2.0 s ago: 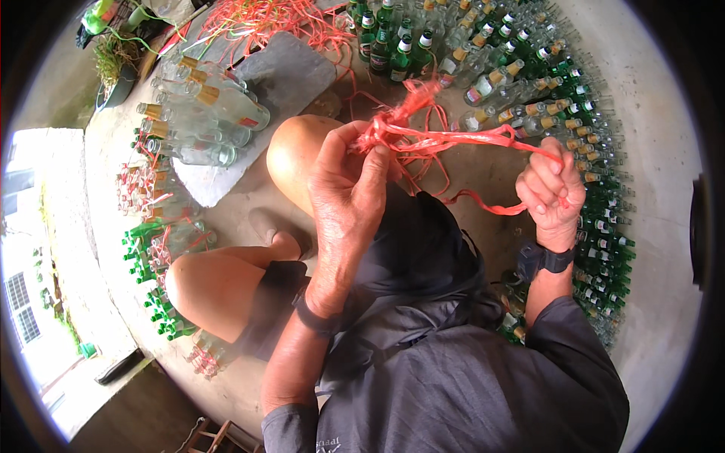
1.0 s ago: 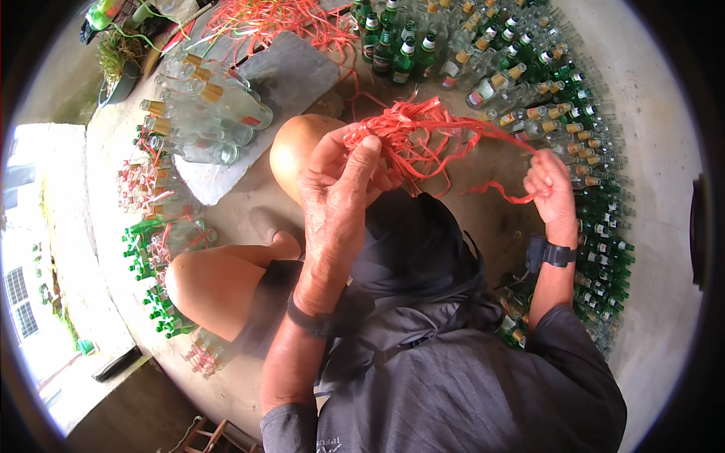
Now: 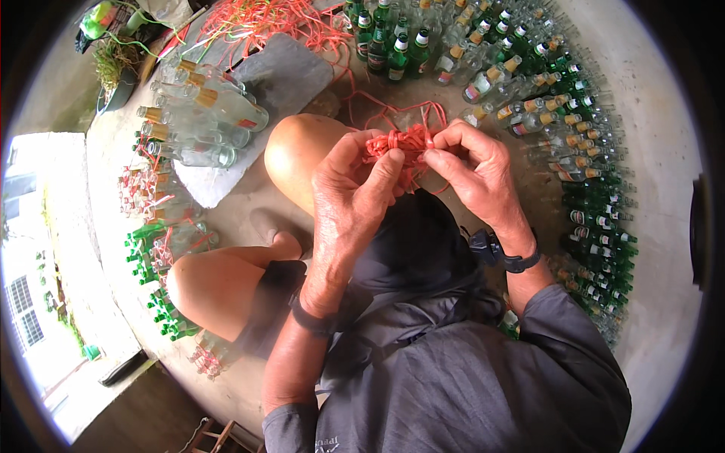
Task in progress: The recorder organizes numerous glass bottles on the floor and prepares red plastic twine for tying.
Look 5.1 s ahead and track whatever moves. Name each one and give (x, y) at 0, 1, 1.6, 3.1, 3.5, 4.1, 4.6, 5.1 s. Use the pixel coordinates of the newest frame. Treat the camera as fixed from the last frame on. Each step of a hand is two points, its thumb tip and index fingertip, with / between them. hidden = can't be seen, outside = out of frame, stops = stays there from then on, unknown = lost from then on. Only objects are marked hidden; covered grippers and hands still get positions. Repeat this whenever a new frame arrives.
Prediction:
tangled red plastic twine: (406, 144) (412, 139) (410, 137) (393, 148) (424, 136) (425, 138) (420, 152) (427, 161)
left hand: (399, 150)/(393, 144) (358, 136)/(365, 131) (367, 137)/(369, 125) (384, 156)/(388, 144) (379, 151)/(386, 145) (398, 158)/(389, 132) (391, 152)/(392, 136) (400, 150)/(409, 150)
right hand: (432, 154)/(436, 151) (520, 131)/(508, 123) (502, 139)/(497, 126) (422, 155)/(420, 144) (458, 135)/(445, 132) (453, 143)/(455, 148) (452, 163)/(454, 158) (456, 173)/(456, 167)

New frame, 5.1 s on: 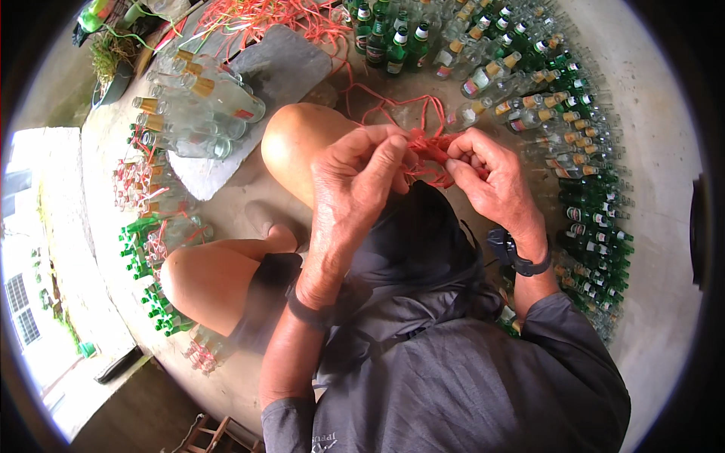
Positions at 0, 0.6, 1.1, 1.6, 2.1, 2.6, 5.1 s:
tangled red plastic twine: (428, 151) (454, 121) (440, 131) (433, 149) (429, 154) (432, 161) (423, 175)
left hand: (401, 139)/(410, 140) (321, 120)/(333, 111) (206, 125)/(218, 107) (131, 155)/(139, 136) (91, 169)/(98, 157) (60, 204)/(65, 195) unknown
right hand: (456, 164)/(456, 158) (513, 135)/(509, 134) (523, 138)/(519, 135) (537, 157)/(534, 154) (556, 173)/(555, 172) (567, 183)/(568, 181) (436, 168)/(431, 168)

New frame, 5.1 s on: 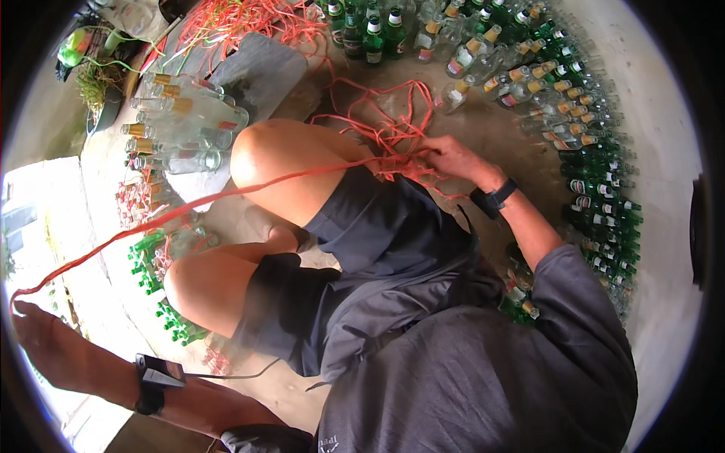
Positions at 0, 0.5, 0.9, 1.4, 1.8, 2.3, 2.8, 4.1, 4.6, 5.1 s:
tangled red plastic twine: (397, 164) (447, 154) (460, 145) (448, 134) (449, 147) (440, 123) (420, 103) (396, 106) (365, 143) (324, 156)
right hand: (423, 154)/(419, 154) (520, 140)/(512, 142) (538, 123)/(527, 121) (530, 100)/(509, 101) (550, 93)/(510, 85) (565, 89)/(545, 79) (548, 98)/(531, 88) (559, 106)/(549, 96) (513, 162)/(506, 158) (455, 178)/(454, 186)

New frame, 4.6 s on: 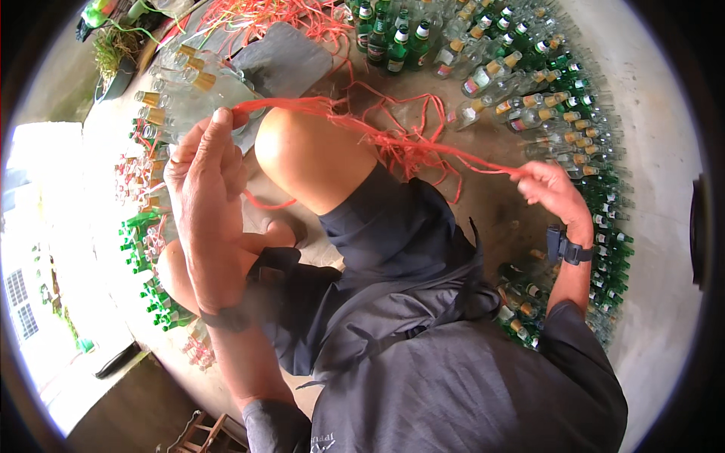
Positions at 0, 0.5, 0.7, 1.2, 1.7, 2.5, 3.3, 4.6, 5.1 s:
tangled red plastic twine: (394, 144) (362, 147) (365, 144) (371, 98) (368, 90) (363, 117) (415, 131) (510, 72) (505, 69)
left hand: (219, 112)/(236, 119) (199, 146)/(216, 155) (207, 145)/(228, 150) (216, 160)/(233, 164) (291, 172)/(281, 153) (343, 124)/(356, 115) (272, 113)/(285, 111) (199, 100)/(199, 98) (173, 109)/(175, 110)
right hand: (522, 182)/(516, 178) (472, 189)/(468, 197) (409, 136)/(401, 126) (410, 97)/(406, 100) (423, 74)/(417, 74) (392, 97)/(386, 116) (475, 56)/(456, 54) (544, 59)/(537, 55) (525, 52)/(517, 48)

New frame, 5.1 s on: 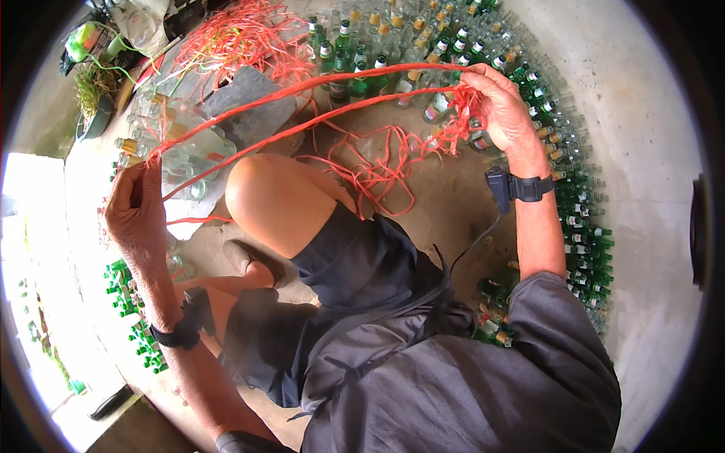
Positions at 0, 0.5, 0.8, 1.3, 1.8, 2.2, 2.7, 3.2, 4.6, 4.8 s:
tangled red plastic twine: (447, 100) (404, 132) (364, 172) (344, 157) (340, 150) (343, 144) (350, 147) (358, 160) (341, 183) (347, 167)
left hand: (151, 164)/(152, 164) (219, 190)/(197, 146) (356, 170)/(344, 141) (322, 180)/(323, 173) (311, 170)/(310, 161) (314, 183)/(314, 179) (335, 198)/(332, 196) (338, 207)/(336, 204) (297, 174)/(301, 165) (278, 168)/(282, 160)
right hand: (472, 76)/(464, 73) (394, 90)/(383, 93) (344, 125)/(334, 134) (361, 102)/(352, 109) (364, 108)/(360, 119) (380, 88)/(373, 104) (386, 76)/(376, 88) (390, 84)/(369, 94) (352, 164)/(343, 162) (370, 141)/(360, 140)

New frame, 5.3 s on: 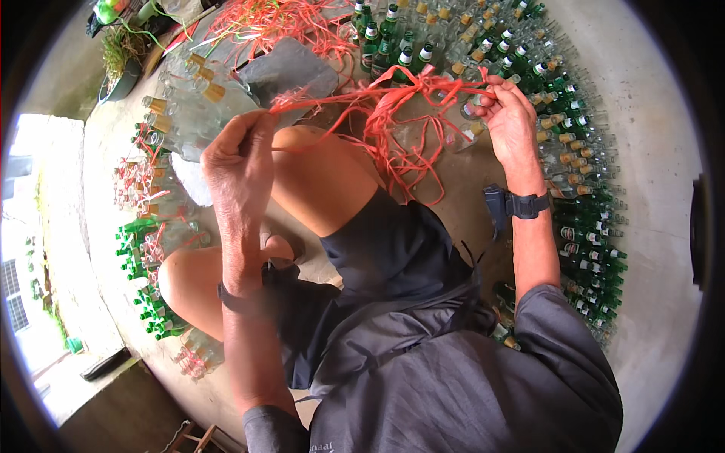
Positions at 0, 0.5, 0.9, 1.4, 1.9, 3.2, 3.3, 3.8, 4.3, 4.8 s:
tangled red plastic twine: (391, 104) (363, 94) (323, 107) (298, 119) (276, 133) (264, 160) (267, 166) (271, 184) (267, 186) (236, 210)
left hand: (268, 120)/(272, 116) (178, 126)/(179, 114) (94, 167)/(97, 155) (50, 241)/(50, 228) (34, 278)/(34, 268) (91, 252)/(93, 244) (92, 256)/(94, 247) (87, 264)/(88, 253) (94, 259)/(97, 253) (109, 249)/(112, 241)
right hand: (499, 87)/(491, 78) (525, 96)/(520, 87) (546, 101)/(541, 94) (538, 106)/(532, 100) (419, 119)/(400, 97) (360, 109)/(346, 118) (354, 121)/(339, 126) (364, 141)/(358, 134) (460, 107)/(454, 96) (535, 116)/(523, 106)

